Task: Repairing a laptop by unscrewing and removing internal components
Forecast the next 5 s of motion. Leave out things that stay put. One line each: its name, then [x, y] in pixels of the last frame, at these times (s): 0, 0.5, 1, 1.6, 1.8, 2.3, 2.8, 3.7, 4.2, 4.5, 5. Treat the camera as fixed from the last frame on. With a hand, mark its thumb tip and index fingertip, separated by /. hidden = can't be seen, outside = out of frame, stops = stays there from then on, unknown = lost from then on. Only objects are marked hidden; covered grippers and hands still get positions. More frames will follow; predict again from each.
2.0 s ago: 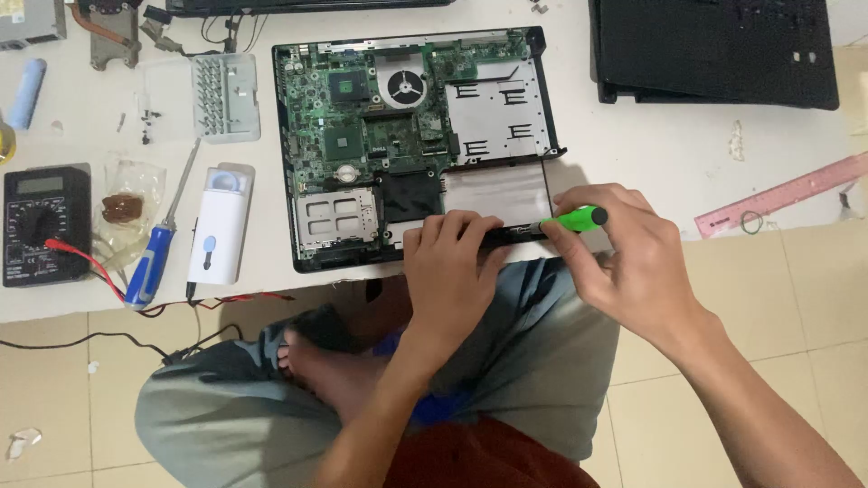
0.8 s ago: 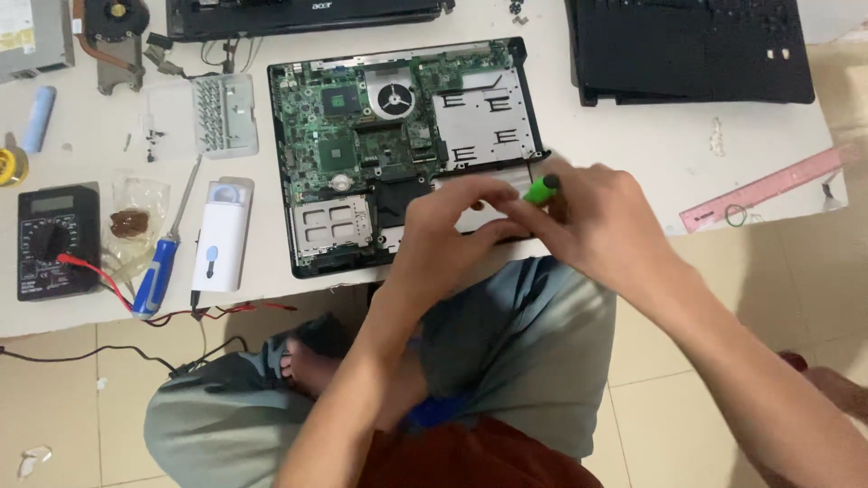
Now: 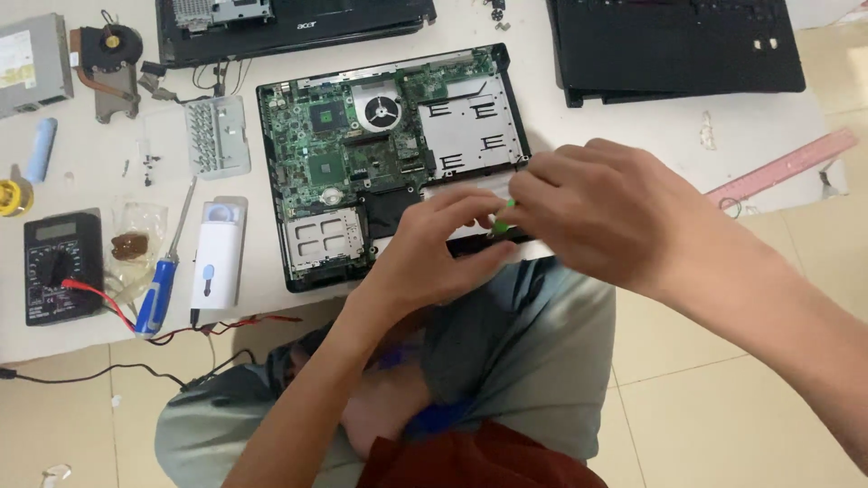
green-handled screwdriver: [505, 217] [510, 217] [515, 218] [510, 221] [508, 222] [510, 223] [512, 223] [518, 219] [537, 206] [588, 199] [639, 217]
open laptop base with motherboard: [396, 165] [397, 167] [399, 168] [400, 167] [401, 167] [401, 168] [405, 168] [409, 166] [406, 164] [404, 163] [418, 169]
left hand: [512, 247]/[510, 214] [512, 245]/[521, 227] [519, 233]/[530, 209] [520, 228]/[529, 206] [521, 236]/[532, 224] [517, 238]/[530, 235] [526, 238]/[533, 204] [480, 229]/[497, 205] [474, 242]/[482, 232] [513, 251]/[512, 226] [515, 258]/[523, 240]
right hand: [547, 199]/[536, 215] [562, 223]/[502, 218] [571, 217]/[484, 194] [562, 220]/[489, 195] [560, 220]/[539, 220] [593, 227]/[513, 214] [539, 235]/[505, 200] [515, 218]/[561, 216] [543, 200]/[600, 197] [630, 181]/[649, 186] [704, 213]/[690, 238]

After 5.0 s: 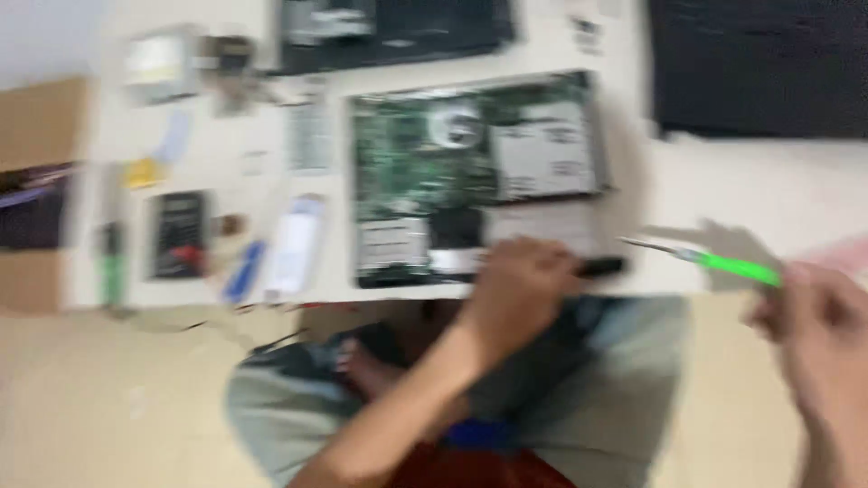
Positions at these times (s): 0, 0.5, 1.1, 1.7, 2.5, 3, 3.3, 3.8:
green-handled screwdriver: [708, 260] [680, 148] [670, 186] [653, 190] [635, 174] stops
metal bracket with rectangular cutout: [345, 19] [345, 19] [345, 19] [345, 19] outside outside [449, 179] [449, 224]
left hand: [563, 284]/[575, 267] [546, 279]/[545, 260] [242, 148]/[245, 150] [246, 157]/[243, 150] [340, 41]/outside [349, 4]/outside [443, 222]/[450, 122] [455, 276]/[452, 183]
right hand: [787, 266]/[767, 291] [691, 230]/[688, 206] [708, 210]/[686, 190] [701, 204]/[676, 206] [646, 199]/[653, 189] [649, 200]/[661, 184] [646, 206]/[653, 191] [651, 209]/[660, 192]

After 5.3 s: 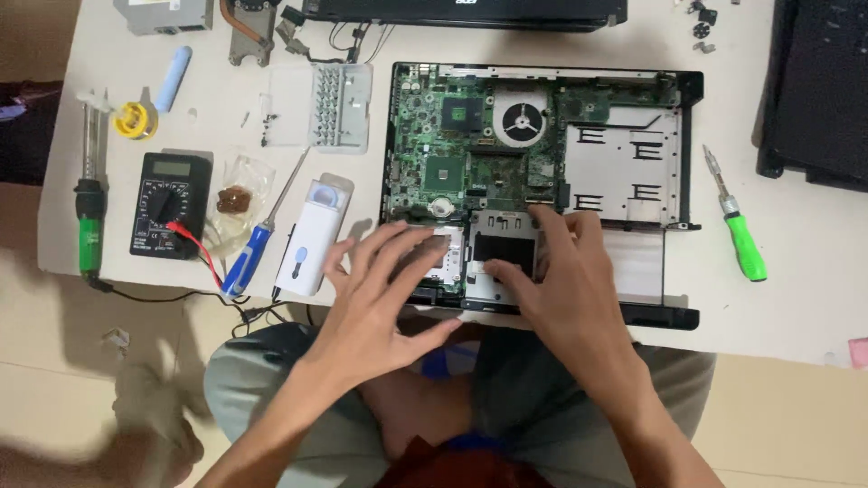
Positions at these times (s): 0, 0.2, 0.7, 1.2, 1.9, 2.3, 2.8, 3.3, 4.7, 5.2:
green-handled screwdriver: [734, 217] [734, 217] [734, 217] [734, 217] [734, 217] [734, 217] [734, 217] [734, 217] hidden [762, 209]
left hand: [456, 320]/[448, 248] [468, 313]/[462, 235] [487, 294]/[481, 219] [485, 283]/[473, 200] [488, 276]/[470, 204] [489, 281]/[475, 209] [497, 283]/[477, 216] [499, 283]/[480, 219] [259, 131]/[270, 124] [260, 123]/[266, 123]
right hand: [492, 261]/[534, 211] [489, 263]/[531, 213] [515, 264]/[529, 210] [526, 276]/[537, 213] [528, 272]/[534, 216] [523, 275]/[535, 218] [550, 276]/[541, 246] [543, 290]/[542, 223] unknown

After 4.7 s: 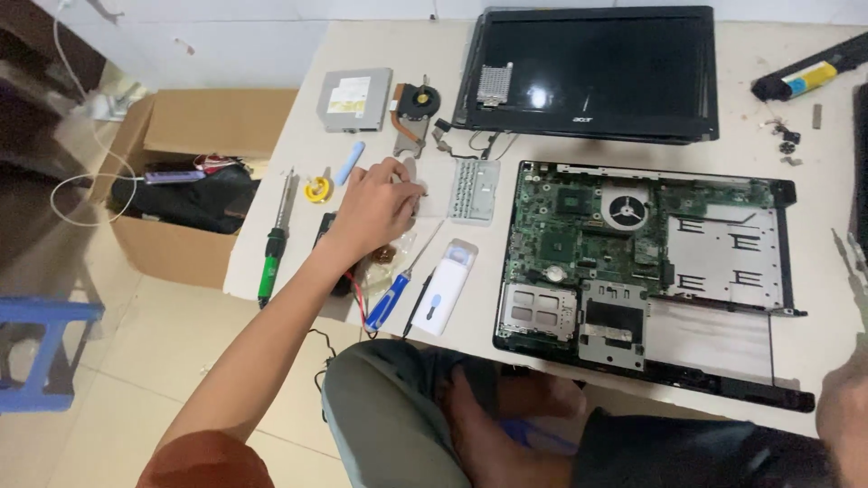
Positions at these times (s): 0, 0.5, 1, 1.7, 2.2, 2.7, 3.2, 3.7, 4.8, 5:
green-handled screwdriver: hidden [866, 301] [859, 312] [856, 313] [672, 484] [632, 471] [649, 448] [655, 451] [605, 463] [596, 459]
left hand: [413, 203]/[420, 198] [416, 197]/[419, 197] [412, 203]/[416, 201] [416, 195]/[412, 199] [580, 407]/[586, 407] [544, 387]/[549, 374] [427, 207]/[433, 199] [415, 205]/[415, 205] [539, 399]/[544, 392] [528, 395]/[531, 383]

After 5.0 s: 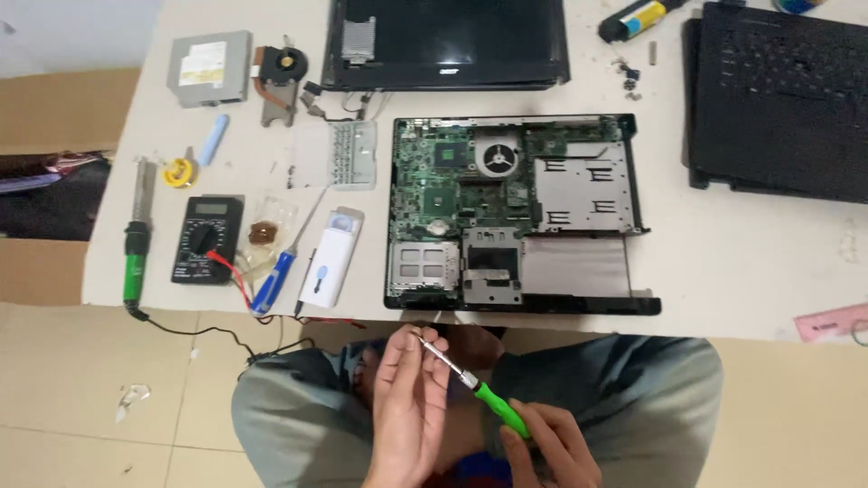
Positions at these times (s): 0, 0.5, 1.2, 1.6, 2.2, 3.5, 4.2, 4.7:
green-handled screwdriver: [479, 388] [471, 382] [498, 368] [490, 368] [502, 365] [587, 262] [621, 266] [604, 270]
tiny screw: [418, 338] [410, 333] [426, 339] [423, 334] [429, 332] [517, 274] [534, 272] [523, 277]
left hand: [414, 343]/[418, 331] [402, 338]/[407, 334] [419, 345]/[429, 336] [418, 343]/[425, 332] [411, 341]/[428, 321] [492, 293]/[486, 261] [483, 288]/[484, 256] [503, 268]/[483, 218]
right hand: [507, 422]/[512, 402] [497, 413]/[503, 398] [533, 386]/[529, 371] [523, 385]/[514, 373] [540, 383]/[528, 370] [614, 250]/[615, 252] [660, 250]/[662, 252] [637, 258]/[641, 262]

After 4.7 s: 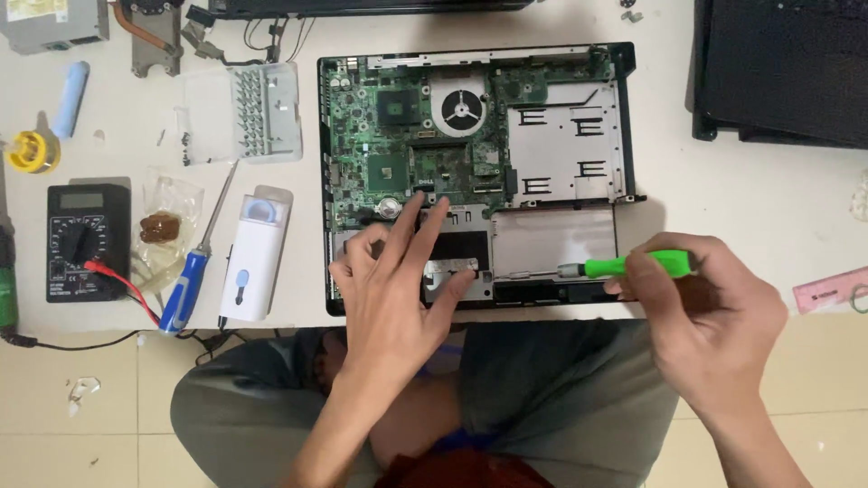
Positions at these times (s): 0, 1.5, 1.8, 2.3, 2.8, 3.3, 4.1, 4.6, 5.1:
green-handled screwdriver: [597, 268] [638, 251] [631, 251] [631, 255] [626, 253] [627, 252] [631, 250] stops
tiny screw: [496, 278] [538, 232] [532, 233] [531, 237] [524, 235] [526, 232] [530, 232] [536, 229] [538, 229]
left hand: [471, 270]/[444, 205] [463, 234]/[467, 207] [472, 223]/[474, 202] [416, 302]/[407, 231] [417, 282]/[389, 253] [401, 277]/[473, 196] [440, 302]/[449, 218] [440, 302]/[443, 220] [437, 301]/[452, 231]
right hand: [639, 254]/[643, 259] [693, 249]/[675, 262] [687, 251]/[669, 261] [690, 257]/[672, 265] [682, 253]/[668, 263] [682, 253]/[672, 266] [691, 252]/[674, 262] [694, 250]/[676, 260] [697, 249]/[679, 256]

